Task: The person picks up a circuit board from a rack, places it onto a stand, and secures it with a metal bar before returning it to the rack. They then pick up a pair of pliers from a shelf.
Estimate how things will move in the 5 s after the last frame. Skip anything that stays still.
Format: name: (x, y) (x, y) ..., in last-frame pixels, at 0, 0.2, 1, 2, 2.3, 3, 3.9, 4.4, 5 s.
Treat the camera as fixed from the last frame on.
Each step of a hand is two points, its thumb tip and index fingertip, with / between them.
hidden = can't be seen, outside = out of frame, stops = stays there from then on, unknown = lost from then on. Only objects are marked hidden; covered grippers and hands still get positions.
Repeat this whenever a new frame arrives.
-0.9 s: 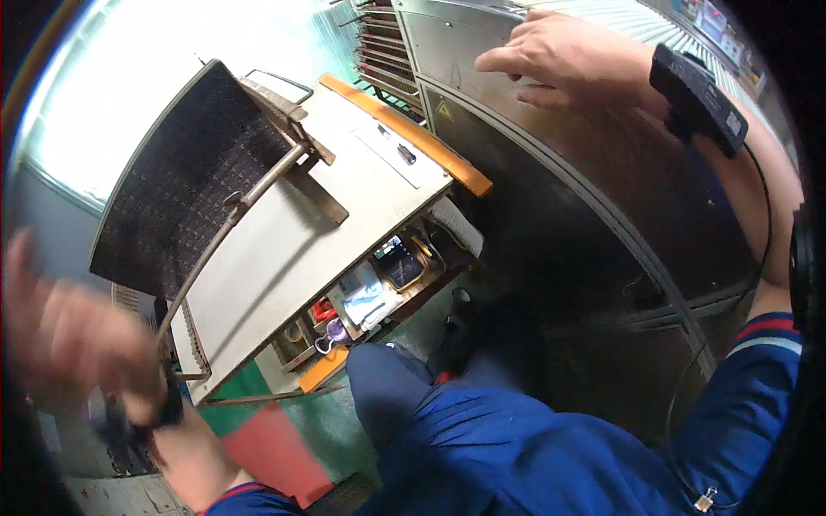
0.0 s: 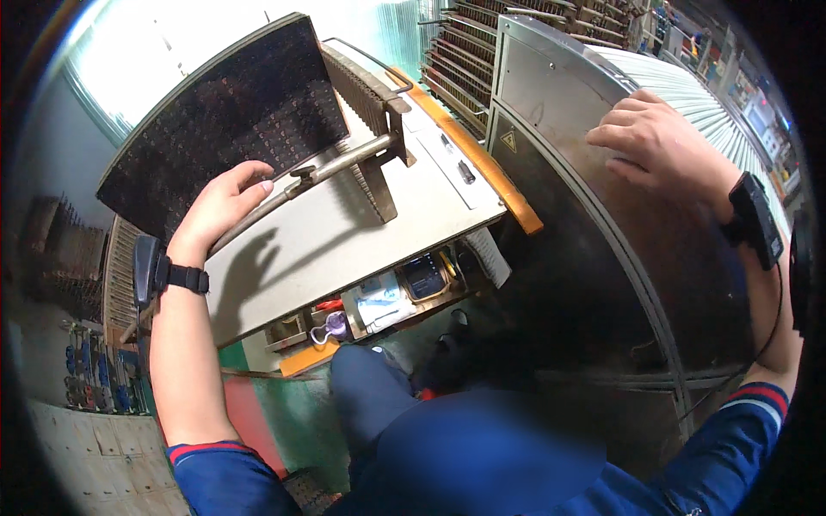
pliers with black and yellow handles: (453, 263) (453, 263) (453, 263) (453, 263) (453, 263) (465, 265) (481, 260) (483, 310) (428, 226)
right hand: (618, 163)/(597, 137) (617, 163)/(596, 138) (619, 160)/(600, 137) (524, 296)/(506, 279) (478, 297)/(477, 274) (487, 268)/(491, 256) (487, 272)/(487, 268) (507, 368)/(509, 358) (486, 306)/(457, 271)

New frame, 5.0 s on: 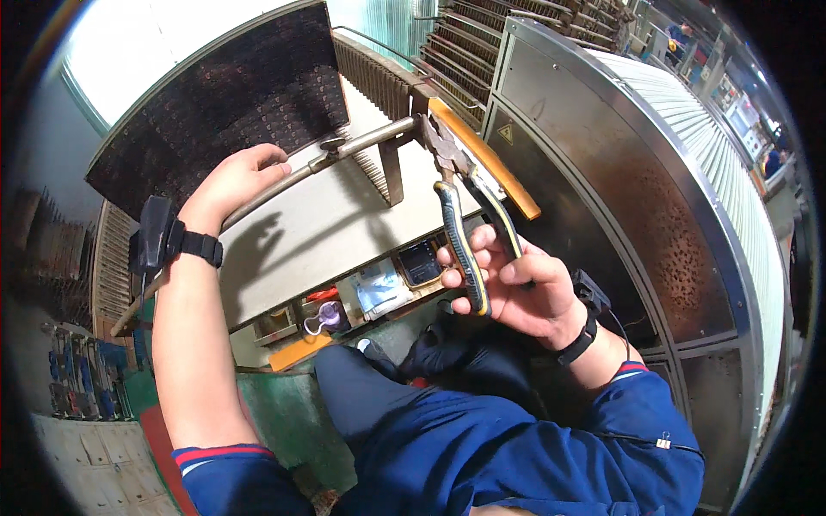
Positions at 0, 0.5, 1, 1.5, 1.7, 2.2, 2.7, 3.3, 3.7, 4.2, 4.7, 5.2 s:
pliers with black and yellow handles: (462, 200) (463, 163) (452, 164) (458, 175) (487, 199) (492, 270) (464, 247) (461, 245) (459, 248) (449, 250) stops
right hand: (507, 278)/(481, 245) (535, 219)/(502, 209) (519, 233)/(511, 228) (511, 242)/(493, 238) (550, 274)/(526, 264) (501, 296)/(498, 291) (463, 246)/(466, 250) (466, 246)/(469, 245) (463, 252)/(469, 241) (455, 262)/(457, 240) (481, 262)/(477, 240) (468, 255)/(453, 236)

